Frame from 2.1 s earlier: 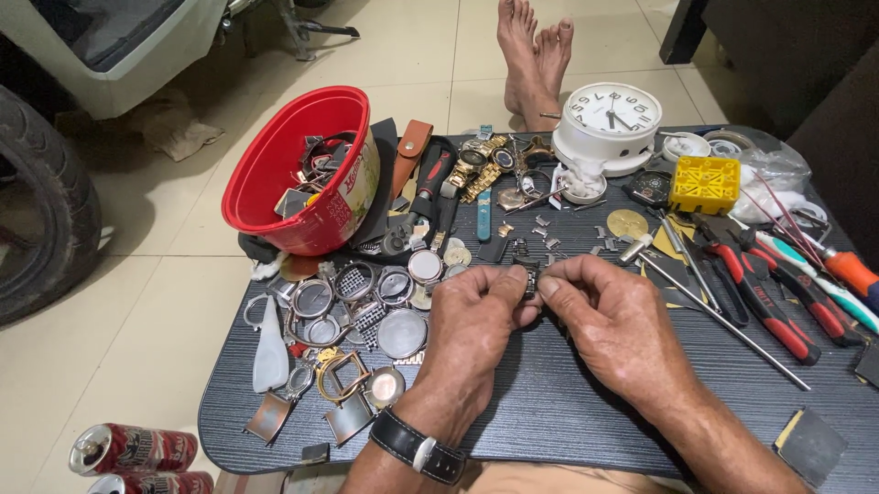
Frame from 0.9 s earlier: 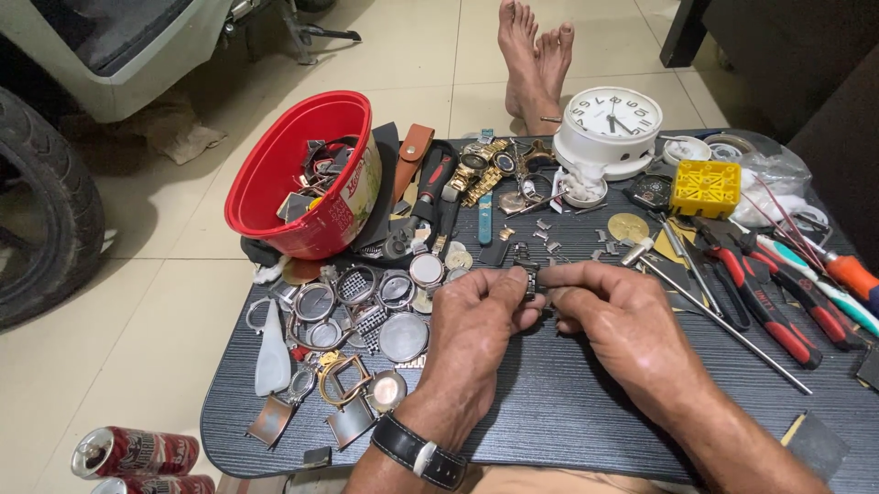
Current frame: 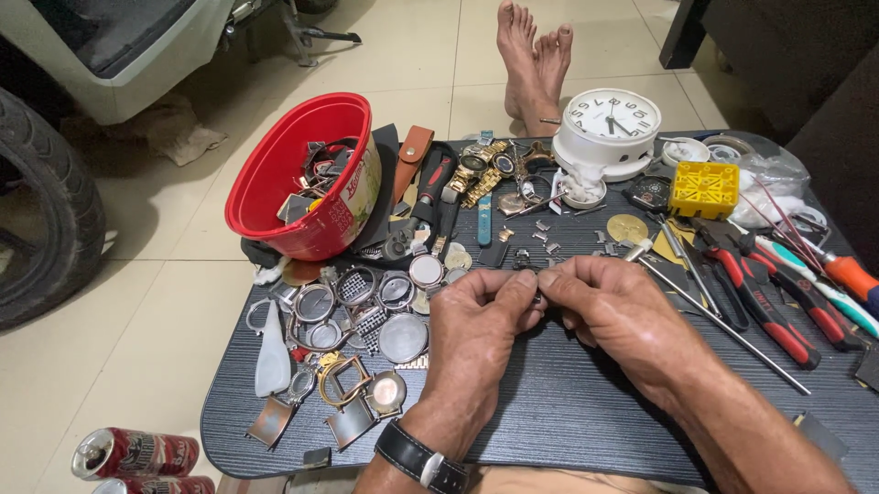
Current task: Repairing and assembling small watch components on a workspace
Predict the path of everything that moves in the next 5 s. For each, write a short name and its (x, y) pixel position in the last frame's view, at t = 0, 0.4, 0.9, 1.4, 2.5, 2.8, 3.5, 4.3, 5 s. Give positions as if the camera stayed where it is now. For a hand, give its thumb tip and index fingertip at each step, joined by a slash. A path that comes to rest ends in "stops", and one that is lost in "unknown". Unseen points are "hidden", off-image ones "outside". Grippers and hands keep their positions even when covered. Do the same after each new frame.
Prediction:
metal link wristwatch: (533, 281) (534, 286) (533, 274) (532, 274) (531, 284) (530, 285) (536, 276) (537, 272) (531, 300)
left hand: (532, 281)/(536, 289) (519, 272)/(535, 286) (530, 297)/(537, 311) (533, 291)/(538, 300) (521, 286)/(532, 297) (522, 290)/(534, 296) (524, 285)/(536, 299) (522, 293)/(534, 305) (522, 290)/(533, 308)
right hand: (546, 283)/(541, 306) (551, 278)/(546, 299) (554, 283)/(548, 296) (552, 288)/(544, 298) (556, 297)/(544, 277) (558, 301)/(539, 283) (552, 302)/(565, 266) (551, 307)/(563, 275) (547, 312)/(535, 292)

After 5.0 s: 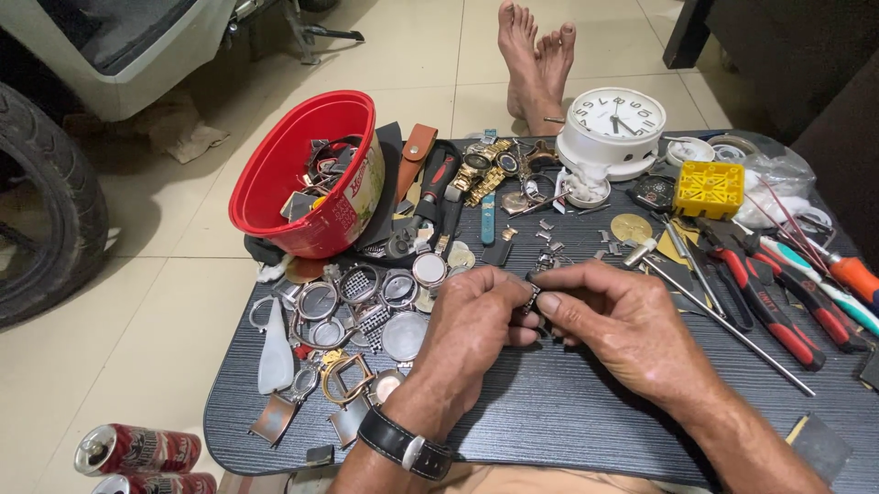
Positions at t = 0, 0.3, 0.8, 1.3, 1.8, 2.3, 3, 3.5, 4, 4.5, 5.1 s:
metal link wristwatch: (532, 299) (532, 301) (525, 298) (531, 305) (561, 322) (561, 324) (561, 326) (558, 327) (542, 287) (561, 263) (578, 270)
small steel hammer: (720, 320) (720, 320) (720, 320) (720, 320) (671, 287) (647, 281) (593, 304) (585, 298) (661, 259) (712, 299) (712, 299)
left hand: (523, 288)/(534, 306) (527, 289)/(537, 306) (520, 287)/(525, 303) (527, 310)/(532, 303) (536, 301)/(531, 296) (536, 305)/(532, 299) (535, 305)/(531, 301) (534, 304)/(529, 303) (522, 252)/(538, 239) (554, 254)/(559, 245) (580, 280)/(573, 284)
right hand: (548, 311)/(536, 291) (546, 309)/(535, 289) (537, 301)/(518, 277) (552, 306)/(552, 307) (652, 290)/(682, 285) (631, 281)/(634, 278) (594, 302)/(599, 301) (584, 299)/(593, 303) (657, 254)/(671, 251) (568, 296)/(570, 258) (591, 283)/(588, 261)

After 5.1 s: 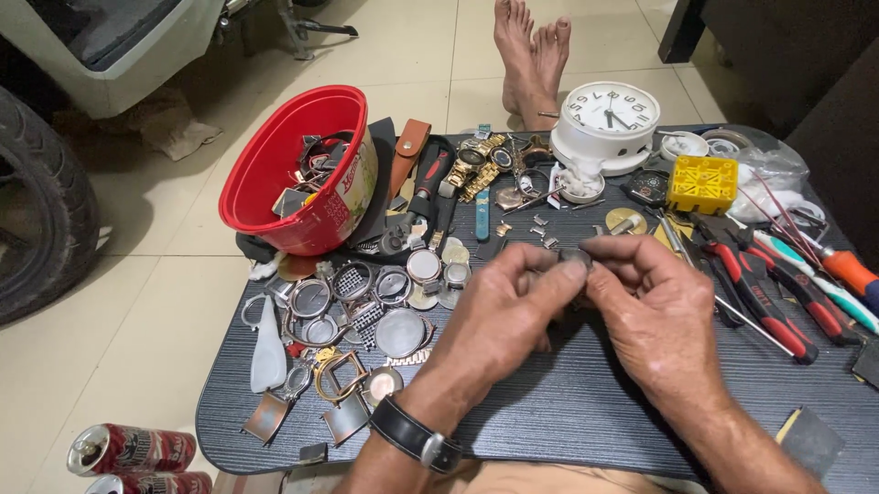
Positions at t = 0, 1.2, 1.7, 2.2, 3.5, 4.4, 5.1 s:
metal link wristwatch: (574, 263) (541, 245) (532, 241) stops
small steel hammer: (714, 295) (688, 267) (689, 238) (711, 256) (757, 282) (757, 282) (762, 247)
left hand: (576, 273)/(569, 278) (558, 266)/(561, 277) (545, 260)/(553, 267) (531, 259)/(549, 260) (526, 257)/(541, 249) (530, 263)/(546, 259) (530, 263)/(546, 254)
right hand: (587, 277)/(584, 254) (620, 235)/(632, 231) (694, 240)/(712, 256) (723, 264)/(739, 271) (631, 213)/(635, 205) (696, 259)/(701, 259) (744, 244)/(770, 231)

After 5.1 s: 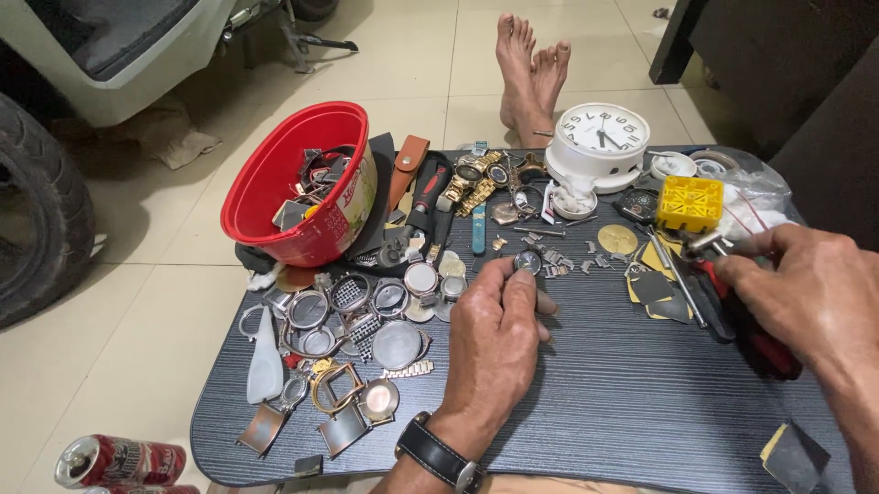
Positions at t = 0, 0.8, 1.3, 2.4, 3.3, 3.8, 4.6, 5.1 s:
metal link wristwatch: (527, 262) (528, 264) (539, 269) (541, 269) (546, 274) stops
small steel hammer: (749, 266) (763, 292) (776, 315) stops
left hand: (526, 280)/(541, 271) (526, 281)/(541, 272) (532, 280)/(544, 282) (540, 289)/(530, 265) (541, 284)/(543, 286) (539, 286)/(542, 284) (539, 286)/(544, 291) (538, 293)/(542, 279)
right hand: (731, 264)/(756, 251) (654, 248)/(663, 259) (578, 299)/(582, 264) (565, 280)/(561, 259) (579, 286)/(573, 278) (576, 286)/(571, 282) stops

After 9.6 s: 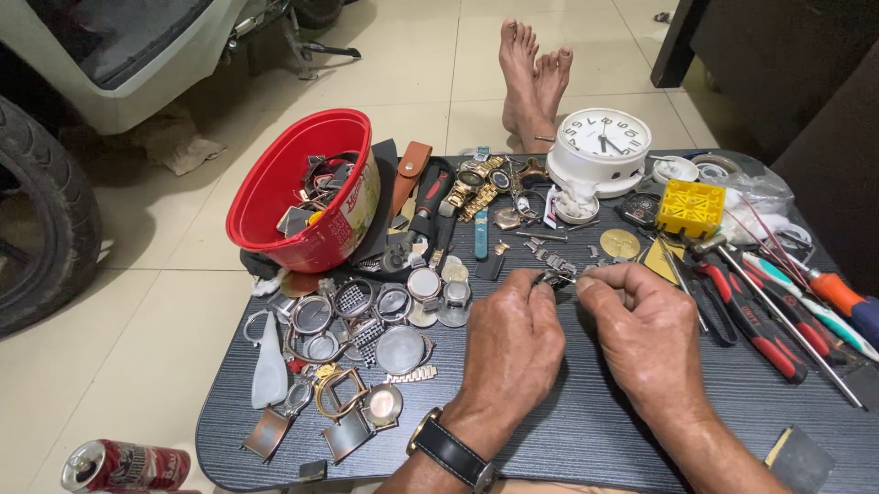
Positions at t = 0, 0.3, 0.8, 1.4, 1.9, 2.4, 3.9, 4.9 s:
metal link wristwatch: (555, 279) (552, 277) (545, 271) (546, 270) (567, 286) (566, 282) (556, 297) (556, 283)
thin metal pin tool: (570, 280) (567, 278) (602, 275) (598, 284) hidden hidden hidden hidden
left hand: (543, 294)/(545, 282) (542, 294)/(546, 283) (532, 283)/(552, 286) (532, 278)/(552, 282) (552, 297)/(566, 279) (548, 303)/(561, 278) (565, 309)/(558, 292) (554, 299)/(554, 300)
right hand: (588, 291)/(581, 289) (585, 290)/(580, 290) (609, 290)/(607, 269) (589, 318)/(598, 312) (594, 293)/(581, 298) (605, 278)/(586, 281) (591, 275)/(584, 293) (579, 283)/(576, 303)

